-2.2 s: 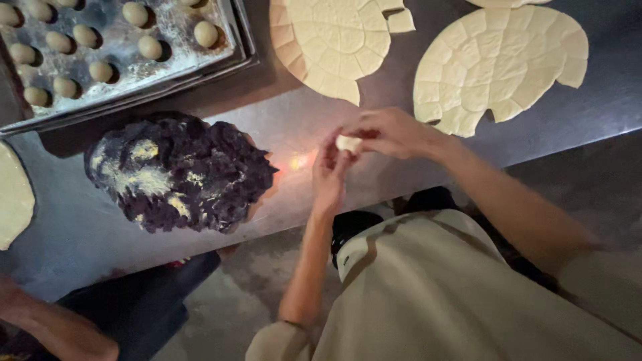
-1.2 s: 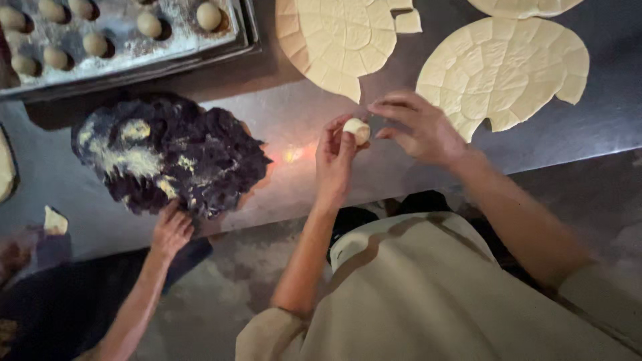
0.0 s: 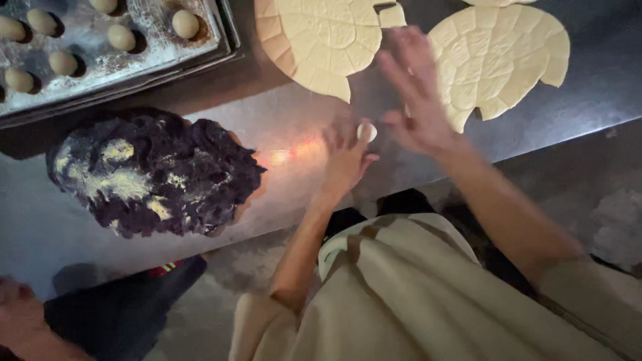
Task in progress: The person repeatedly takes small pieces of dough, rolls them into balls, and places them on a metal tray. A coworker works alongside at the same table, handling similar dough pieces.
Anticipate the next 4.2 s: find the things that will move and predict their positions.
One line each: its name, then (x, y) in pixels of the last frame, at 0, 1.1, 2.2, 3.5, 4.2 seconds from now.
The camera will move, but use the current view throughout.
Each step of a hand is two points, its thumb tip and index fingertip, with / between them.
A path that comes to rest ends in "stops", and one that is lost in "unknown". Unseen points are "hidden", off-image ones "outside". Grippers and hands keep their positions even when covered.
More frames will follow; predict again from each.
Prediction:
left hand: (372, 154)/(359, 121) (253, 207)/(243, 188) (273, 204)/(265, 189) (284, 222)/(282, 207) (294, 221)/(290, 207)
right hand: (377, 116)/(380, 61) (347, 111)/(352, 96) (313, 100)/(317, 54) (312, 103)/(317, 55) (346, 134)/(337, 108)

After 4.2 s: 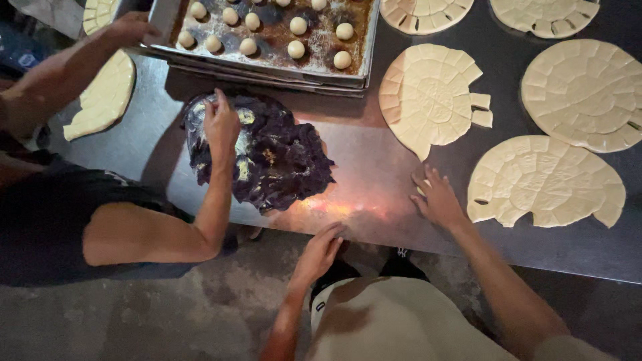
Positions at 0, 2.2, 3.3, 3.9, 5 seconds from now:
small pale dough ball: hidden hidden (467, 222) (318, 219) (264, 195)
left hand: (340, 239)/(342, 227) (283, 219)/(293, 203) (411, 211)/(421, 213) (314, 213)/(320, 206) (261, 193)/(271, 186)
right hand: (410, 194)/(412, 172) (302, 35)/outside (459, 215)/(460, 212) (328, 158)/(326, 149) (307, 136)/(303, 131)

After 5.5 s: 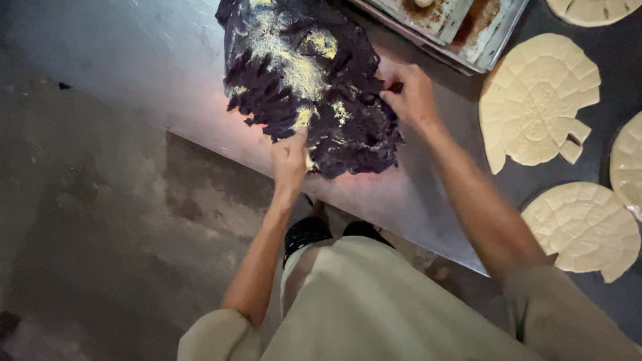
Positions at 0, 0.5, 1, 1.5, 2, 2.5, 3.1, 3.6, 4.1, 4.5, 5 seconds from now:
small pale dough ball: (308, 160) (384, 122) (495, 201) (454, 218) (449, 212) (442, 209) (472, 207) (503, 211) (513, 214) (493, 211) (493, 213)
left hand: (302, 129)/(305, 146) (384, 135)/(390, 124) (493, 203)/(495, 185) (453, 221)/(458, 217) (445, 216)/(452, 208) (444, 213)/(446, 207) (462, 211)/(466, 195) (488, 215)/(486, 202) (501, 214)/(499, 200) (494, 212)/(492, 199) (488, 206)/(491, 198)
right hand: (381, 95)/(389, 82) (408, 158)/(412, 142) (499, 205)/(499, 191) (459, 221)/(458, 211) (448, 224)/(452, 214) (443, 218)/(442, 208) (480, 209)/(479, 208) (515, 229)/(519, 218) (523, 231)/(530, 220) (519, 232)/(528, 216) (502, 227)/(510, 214)

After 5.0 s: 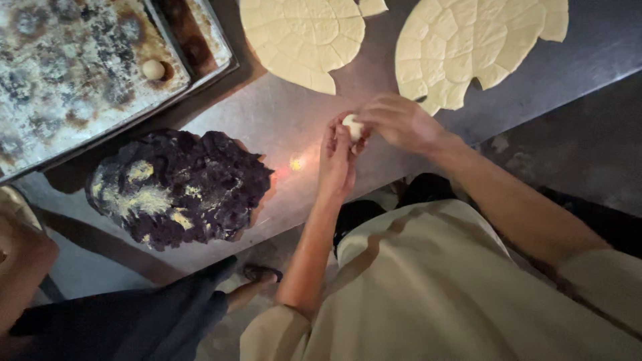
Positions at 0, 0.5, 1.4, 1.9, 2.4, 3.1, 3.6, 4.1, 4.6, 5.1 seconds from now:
small pale dough ball: (352, 126) (364, 129) (344, 146) hidden hidden hidden (333, 52) (114, 96) stops
left hand: (340, 128)/(347, 113) (364, 131)/(377, 120) (364, 146)/(354, 125) (301, 198)/(268, 178) (266, 224)/(240, 211) (311, 214)/(285, 195) (279, 232)/(271, 217) (248, 259)/(241, 247) (303, 171)/(303, 157) (358, 141)/(383, 143)
right hand: (370, 127)/(357, 117) (393, 134)/(382, 124) (414, 134)/(425, 78) (349, 149)/(335, 120) (363, 119)/(354, 93) (327, 102)/(323, 68) (299, 79)/(291, 69) unknown

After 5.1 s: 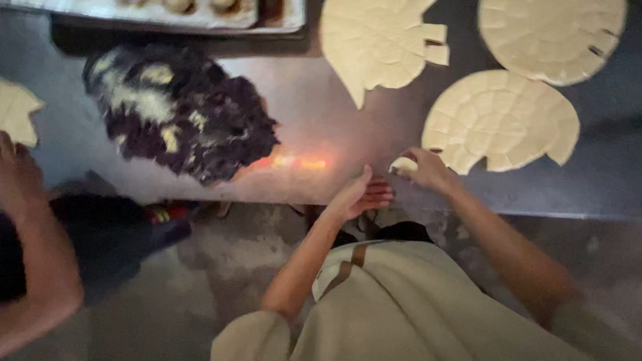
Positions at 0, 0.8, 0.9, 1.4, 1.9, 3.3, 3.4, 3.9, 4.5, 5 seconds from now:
small pale dough piece: (403, 164) (268, 211) (266, 207) (250, 177) (260, 148) (207, 174) (194, 175) (298, 127) (368, 166) (364, 160)
left hand: (367, 163)/(386, 177) (250, 202)/(271, 201) (248, 194)/(267, 201) (246, 171)/(256, 167) (252, 149)/(264, 146) (200, 179)/(203, 167) (189, 179)/(188, 167) (298, 139)/(293, 122) (369, 170)/(367, 163) (361, 165)/(365, 151)
right hand: (395, 170)/(395, 155) (279, 157)/(281, 133) (280, 155)/(280, 136) (280, 153)/(271, 139) (279, 140)/(282, 125) (213, 137)/(204, 104) (222, 143)/(217, 115) (302, 130)/(296, 121) (372, 165)/(367, 151) (373, 173)/(367, 160)

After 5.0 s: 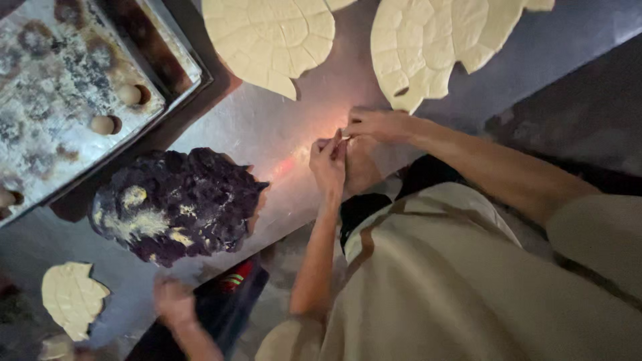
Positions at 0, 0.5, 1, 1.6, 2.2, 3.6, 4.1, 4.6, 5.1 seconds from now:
small pale dough piece: (343, 137) (335, 134) (333, 131) (335, 134) (332, 127) (321, 132) (341, 132) (345, 128) hidden
left hand: (344, 144)/(338, 129) (340, 144)/(334, 128) (333, 139)/(328, 126) (334, 146)/(311, 121) (322, 129)/(326, 110) (308, 129)/(319, 115) (328, 129)/(342, 118) (356, 135)/(341, 119) (279, 210)/(252, 195)
right hand: (359, 145)/(346, 136) (355, 136)/(342, 129) (349, 138)/(339, 134) (342, 134)/(338, 126) (350, 122)/(338, 113) (339, 137)/(325, 121) (368, 125)/(350, 117) (378, 94)/(374, 46) (345, 139)/(337, 126)

